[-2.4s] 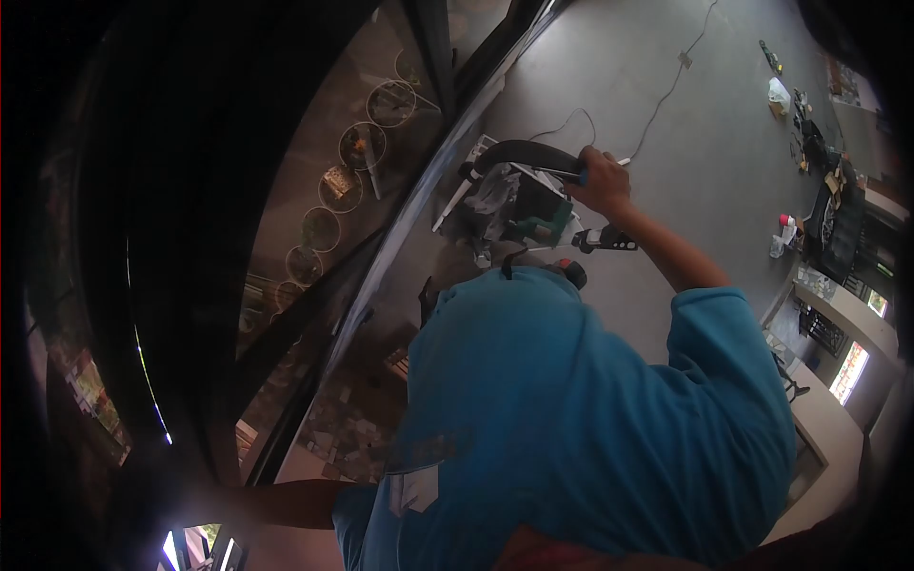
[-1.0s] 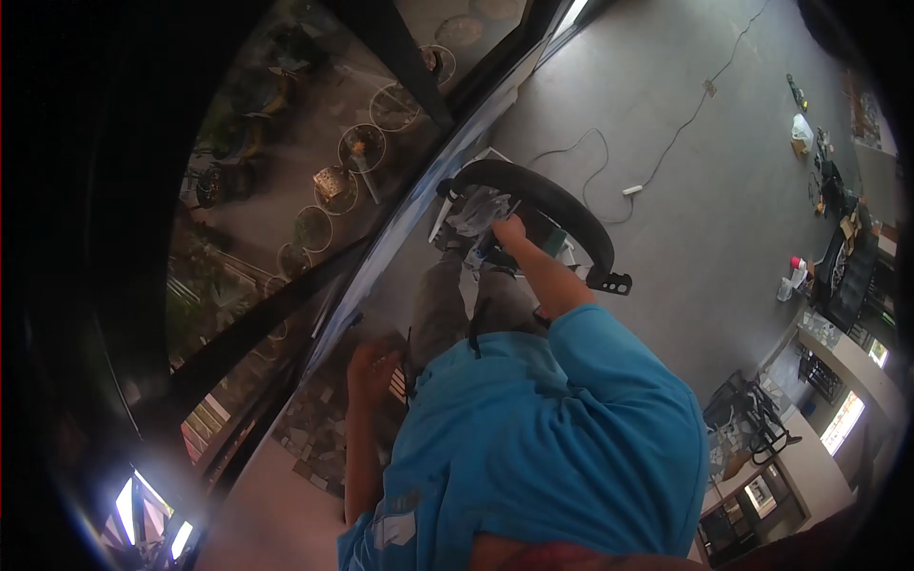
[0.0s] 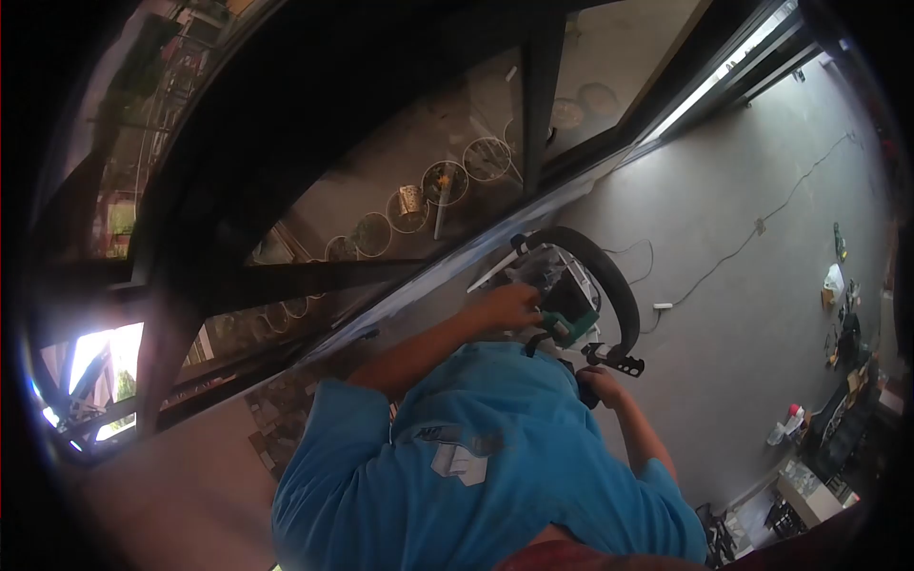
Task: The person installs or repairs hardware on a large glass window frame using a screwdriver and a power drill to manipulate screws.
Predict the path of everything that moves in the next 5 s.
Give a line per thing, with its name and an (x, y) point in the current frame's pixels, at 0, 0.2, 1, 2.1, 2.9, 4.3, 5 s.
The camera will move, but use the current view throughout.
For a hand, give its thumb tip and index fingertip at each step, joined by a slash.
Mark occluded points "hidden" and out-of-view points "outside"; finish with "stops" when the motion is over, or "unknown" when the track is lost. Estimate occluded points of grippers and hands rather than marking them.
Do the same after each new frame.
red and black tape measure: (588, 388) (593, 358) (200, 408) (160, 356) (168, 369) (157, 378) (155, 378)
yellow pencil: hidden hidden hidden hidden hidden (275, 191) (331, 129)
left hand: (540, 320)/(533, 302) (599, 323)/(596, 313) (207, 360)/(202, 357) (122, 360)/(134, 376) (123, 357)/(134, 375) (143, 357)/(130, 349) (141, 357)/(130, 355)
right hand: (580, 376)/(575, 378) (610, 338)/(599, 323) (415, 40)/(390, 25) outside unknown

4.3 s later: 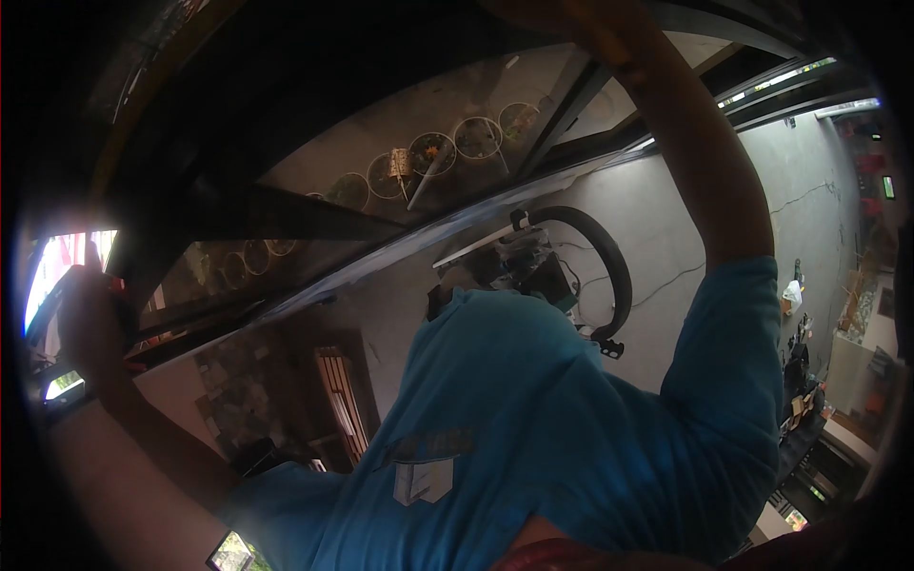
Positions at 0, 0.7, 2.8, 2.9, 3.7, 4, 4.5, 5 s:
red and black tape measure: (117, 314) (115, 313) (117, 322) (117, 322) (620, 313) (588, 379) (551, 375) (541, 367)
yellow pencil: (611, 46) (572, 31) (613, 45) (613, 45) (620, 369) (614, 395) (575, 390) (564, 387)

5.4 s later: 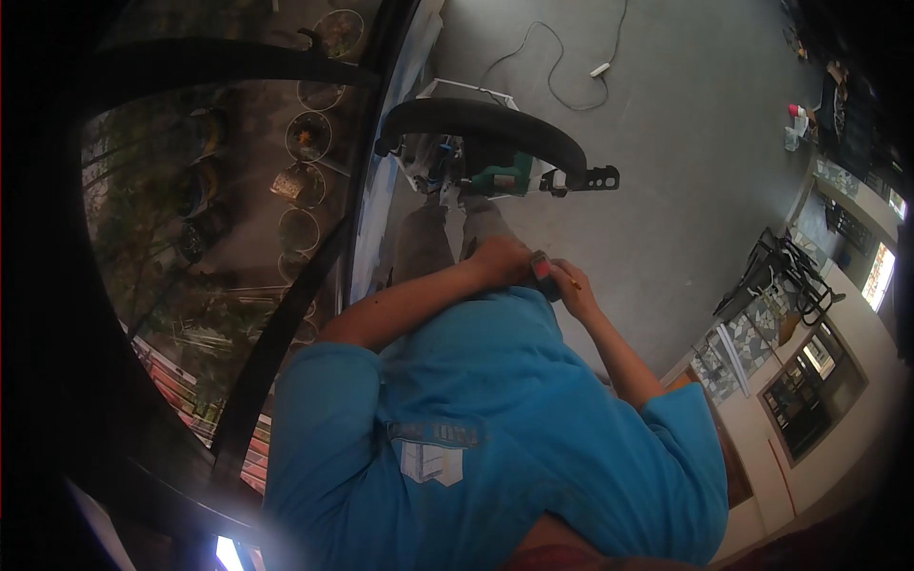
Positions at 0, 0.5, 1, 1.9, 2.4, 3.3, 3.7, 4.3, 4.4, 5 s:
blue and black handled screwdriver: hidden hidden hidden (442, 178) (482, 179) (478, 192) (471, 187) (471, 177) (476, 182) (449, 240)
red and black tape measure: (544, 276) (539, 254) stops
yellow pencil: (566, 277) (587, 252) (716, 259) hidden hidden hidden hidden hidden hidden hidden
clear plastic bag of screws: (431, 164) (431, 164) (431, 164) (431, 164) (431, 168) hidden hidden hidden hidden (423, 232)
left hand: (524, 270)/(520, 265) (489, 203)/(479, 195) (446, 156)/(437, 145) (445, 192)/(435, 184) (455, 183)/(447, 175) (457, 153)/(451, 139) (458, 136)/(453, 131) (452, 138)/(446, 128) (448, 150)/(443, 140) (396, 187)/(426, 188)
right hand: (555, 265)/(549, 268) (578, 263)/(575, 265) (657, 247)/(656, 221) (614, 263)/(612, 188) (475, 181)/(476, 179) (477, 165)/(481, 164) (456, 139)/(459, 141) (487, 123)/(480, 125) (484, 139)/(477, 143) (423, 227)/(424, 227)

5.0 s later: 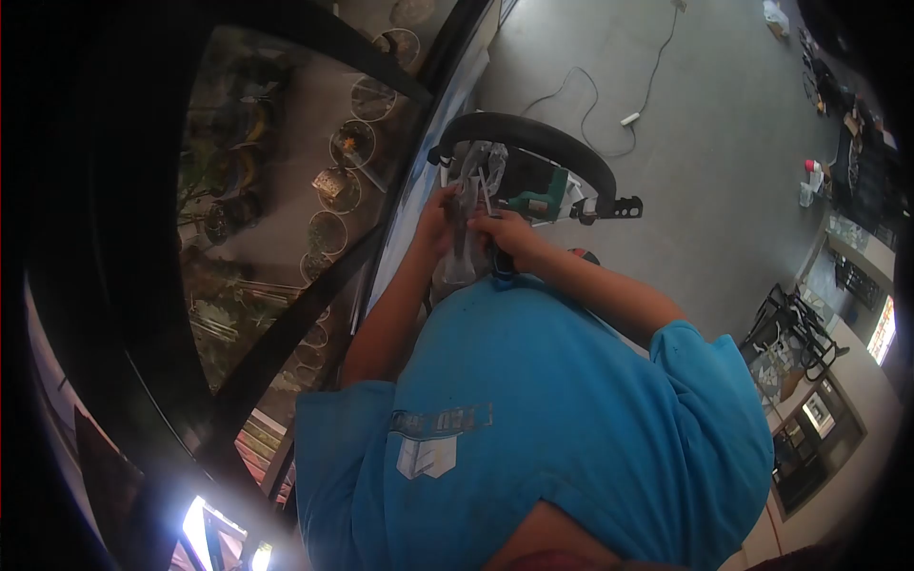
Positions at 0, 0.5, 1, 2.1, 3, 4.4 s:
blue and black handled screwdriver: (494, 237) (507, 202) (533, 239) (537, 248) (563, 213) (567, 265)
clear plastic bag of screws: (464, 236) (456, 244) (472, 259) (491, 260) (504, 219) (527, 253)
left hand: (451, 186)/(476, 192) (455, 186)/(483, 183) (470, 200)/(507, 210) (459, 215)/(492, 225) (451, 216)/(491, 217) (465, 303)/(459, 313)
right hand: (473, 221)/(473, 223) (476, 187)/(469, 184) (502, 233)/(488, 212) (514, 292)/(513, 262) (542, 187)/(544, 183) (552, 188)/(514, 192)

